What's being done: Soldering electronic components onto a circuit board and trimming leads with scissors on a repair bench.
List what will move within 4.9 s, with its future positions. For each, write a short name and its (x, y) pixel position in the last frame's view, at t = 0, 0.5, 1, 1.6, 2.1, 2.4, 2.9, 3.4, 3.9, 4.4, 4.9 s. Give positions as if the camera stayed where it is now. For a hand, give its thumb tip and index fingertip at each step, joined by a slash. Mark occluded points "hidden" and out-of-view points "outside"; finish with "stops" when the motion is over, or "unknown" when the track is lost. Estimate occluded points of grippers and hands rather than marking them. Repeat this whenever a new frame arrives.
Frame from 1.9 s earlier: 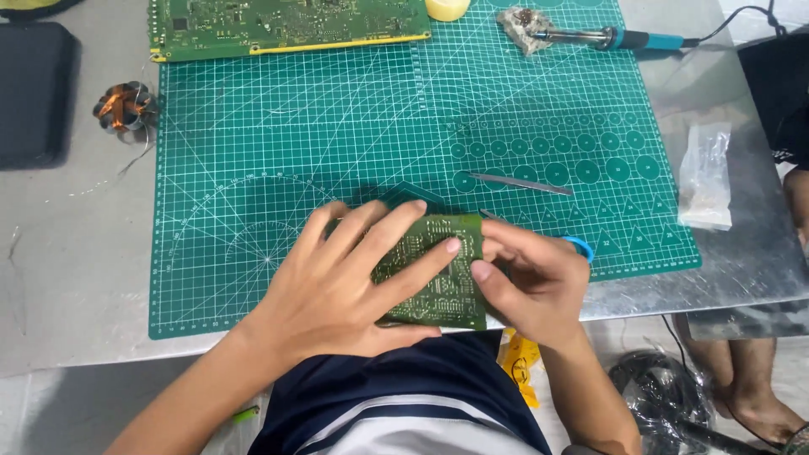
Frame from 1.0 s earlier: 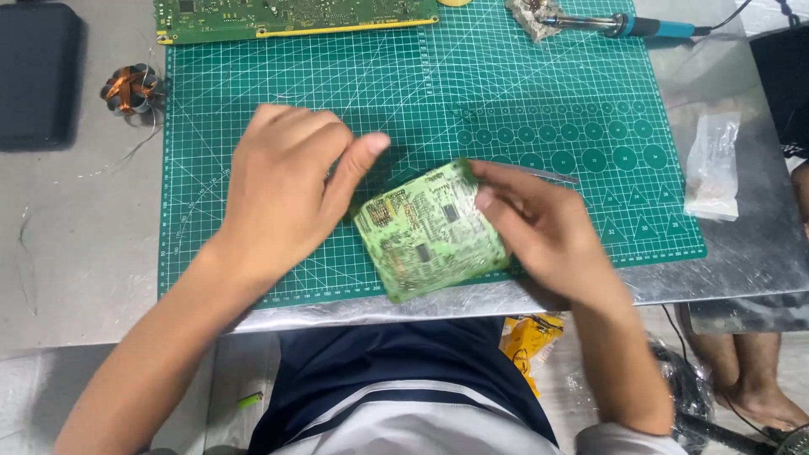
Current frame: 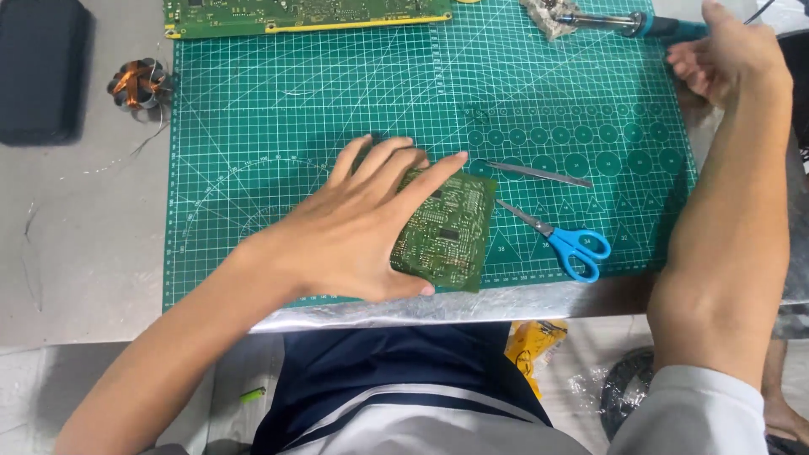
teal soldering iron: (642, 24) (783, 16) (707, 36) (510, 88) (489, 105) (485, 107) (483, 108) (478, 108) (489, 104) (757, 8) (698, 8)
metal tweezers: (540, 174) (555, 175) (437, 66) (368, 97) (376, 106) (377, 107) (378, 108) (378, 109) (380, 108) (344, 61) (352, 73)
left hand: (428, 300)/(460, 159) (529, 164)/(537, 171) (442, 98)/(448, 61) (392, 130)/(381, 130) (402, 132)/(380, 136) (402, 132)/(379, 136) (404, 132)/(381, 135) (404, 133)/(380, 136) (402, 127)/(379, 132) (361, 80)/(361, 76) (362, 92)/(360, 85)
right hand: outside/(678, 52) outside/(772, 6) (793, 6)/(790, 11) (562, 41)/(554, 76) (547, 54)/(544, 95) (547, 54)/(548, 94) (546, 54)/(550, 96) (544, 53)/(547, 94) (556, 48)/(550, 84) outside/(770, 37) outside/(684, 7)

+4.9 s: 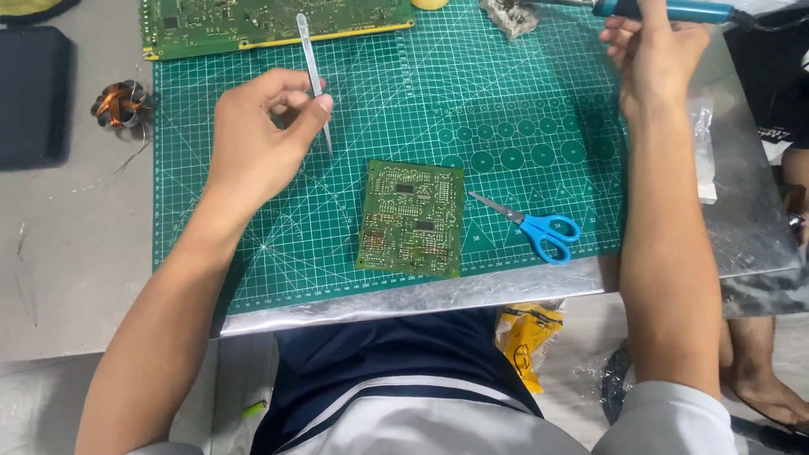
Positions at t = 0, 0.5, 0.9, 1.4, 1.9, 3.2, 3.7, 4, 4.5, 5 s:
teal soldering iron: (613, 5) (612, 7) (616, 22) (629, 24) (715, 16) (507, 105) (495, 111) (497, 111) (528, 93) (551, 88)
metal tweezers: (316, 83) (317, 82) (317, 83) (318, 81) (311, 84) (350, 118) (354, 121) (354, 121) (318, 121) (319, 134)
left hand: (327, 101)/(325, 95) (327, 107)/(322, 89) (328, 106)/(326, 89) (326, 106)/(322, 88) (333, 106)/(320, 102) (364, 130)/(348, 136) (365, 132)/(348, 135) (364, 131)/(348, 136) (317, 113)/(312, 109) (221, 169)/(229, 178)
right hand: outside/(627, 4) outside/(631, 6) (623, 47)/(643, 29) (648, 18)/(653, 14) outside/(736, 2) (532, 56)/(532, 76) (518, 60)/(524, 79) (520, 65)/(524, 80) (562, 51)/(546, 70) (581, 67)/(562, 62)

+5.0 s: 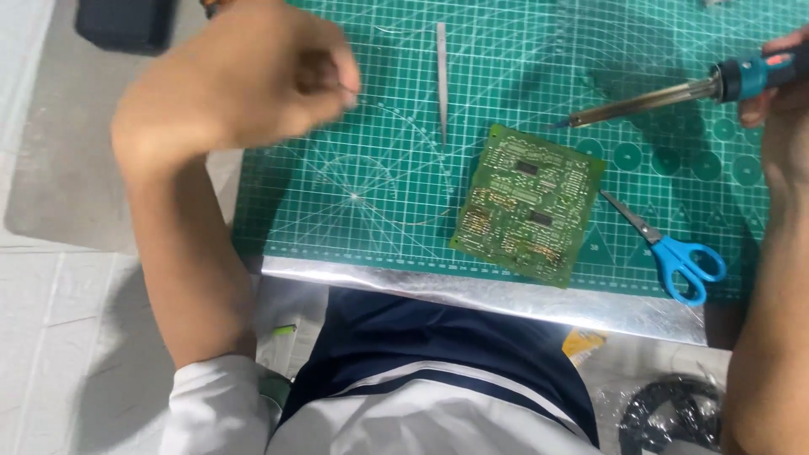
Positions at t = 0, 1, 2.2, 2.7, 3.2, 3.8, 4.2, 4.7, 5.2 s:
teal soldering iron: (740, 80) (747, 73) (764, 82) (786, 64) (787, 58) outside (761, 72) (711, 67) (676, 69)
short piece of solder wire: (397, 30) hidden hidden hidden hidden hidden (393, 55) (477, 69) (481, 110)
left hand: (339, 100)/(344, 112) (377, 37)/(373, 13) outside unknown
right hand: (807, 59)/(770, 47) outside/(802, 35) outside/(797, 62) outside outside outside outside (794, 3)/(754, 51) (752, 6)/(709, 52)

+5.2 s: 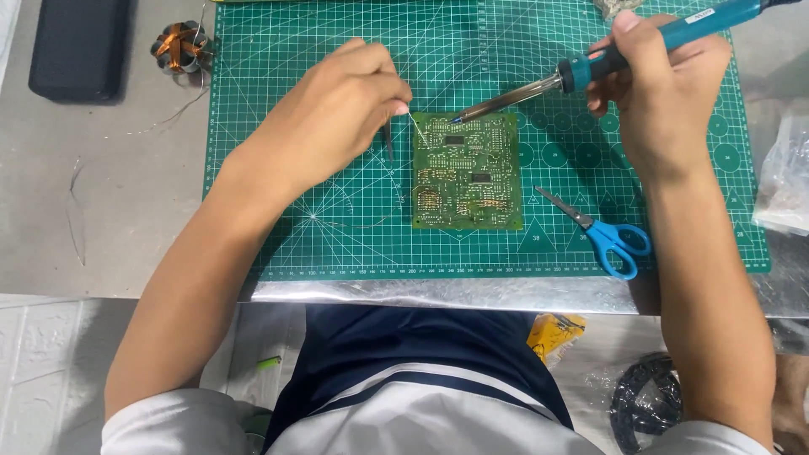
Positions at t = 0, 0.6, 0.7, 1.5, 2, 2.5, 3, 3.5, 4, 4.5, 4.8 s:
small green circuit board: (466, 171) (466, 171) (466, 171) (472, 172) (526, 172) (499, 138) (461, 163) (447, 157) stops
teal soldering iron: (576, 75) (561, 81) (562, 80) (793, 10) (764, 22) (733, 36) (699, 51) (626, 105) (617, 110) (624, 100) (623, 98)
short piece of solder wire: (416, 124) (417, 109) (416, 108) (347, 99) (347, 99) (347, 99) (347, 99) (347, 99) (347, 99) (345, 95) (340, 97)
left hand: (403, 106)/(404, 100) (373, 87)/(390, 92) (366, 84)/(388, 91) (518, 225)/(503, 106) (464, 204)/(493, 116) (472, 181)/(502, 106) (456, 233)/(496, 81) (379, 88)/(392, 21) (364, 102)/(344, 108) (332, 88)/(341, 86) (345, 111)/(342, 95)
right hand: (621, 20)/(600, 58) (600, 29)/(583, 67) (599, 26)/(582, 65) outside/(808, 14) outside outside outside/(727, 31) (663, 48)/(651, 71) (654, 46)/(641, 76) (665, 37)/(644, 71) (663, 30)/(642, 70)

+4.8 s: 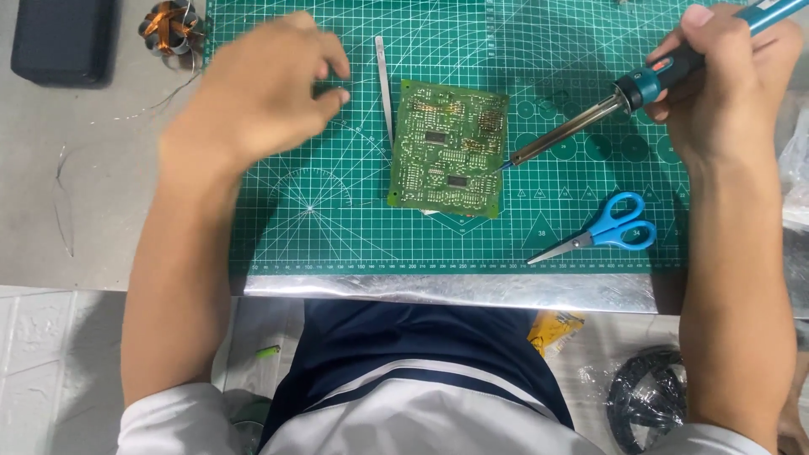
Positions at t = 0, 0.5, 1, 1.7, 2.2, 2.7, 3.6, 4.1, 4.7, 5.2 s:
teal soldering iron: (640, 88) (627, 101) (616, 110) (608, 115) (613, 117) (622, 143) stops
short piece of solder wire: (339, 83) (424, 99) (484, 183) stops
left hand: (345, 99)/(341, 82) (393, 63)/(369, 129) (463, 166)/(463, 172) (445, 156)/(449, 182) (441, 153)/(445, 184) (441, 153)/(439, 188) (440, 152)/(437, 187) (441, 154)/(442, 188) (448, 157)/(447, 186) (456, 160)/(449, 186)
right hand: (687, 15)/(662, 59) (673, 33)/(654, 67) (657, 41)/(646, 76) (652, 45)/(641, 81) (660, 51)/(649, 83) (685, 74)/(664, 104) stops

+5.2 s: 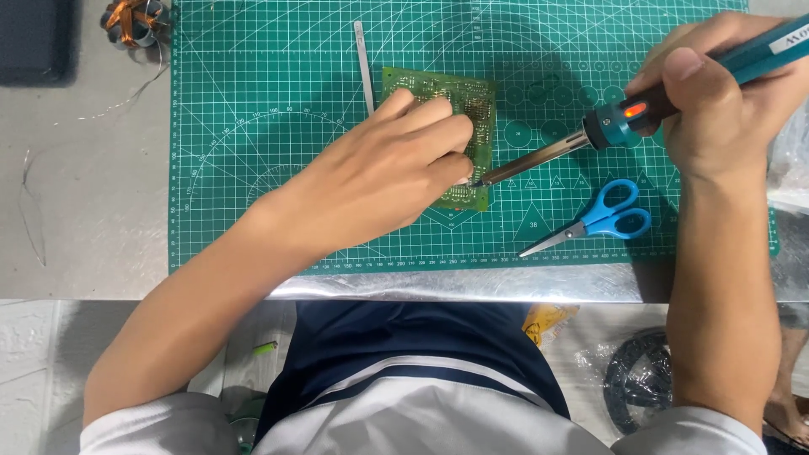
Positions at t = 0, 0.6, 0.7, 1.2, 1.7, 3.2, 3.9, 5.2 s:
small green circuit board: (435, 139) (435, 139) (435, 139) (435, 142) (457, 149) (436, 178) stops
teal soldering iron: (609, 126) (613, 125) (608, 125) (656, 99) (698, 85) (624, 99) (582, 121) (668, 72)
metal tweezers: (365, 72) (365, 72) (365, 72) (365, 72) (365, 72) (349, 54) (326, 170) (447, 39)
short piece of solder wire: (468, 182) (451, 133) (400, 75) (259, 67) (259, 67) hidden hidden hidden
left hand: (440, 152)/(433, 180) (437, 127)/(412, 138) (377, 51)/(358, 73) (465, 214)/(442, 69) (460, 244)/(484, 81) (354, 54)/(303, 105) (358, 211)/(350, 216) (465, 49)/(438, 89)
right hand: (674, 51)/(656, 81) (681, 49)/(658, 79) (671, 52)/(652, 79) (745, 23)/(729, 53) (804, 9)/(752, 46) (690, 21)/(682, 50) (627, 45)/(625, 75) outside/(740, 3)

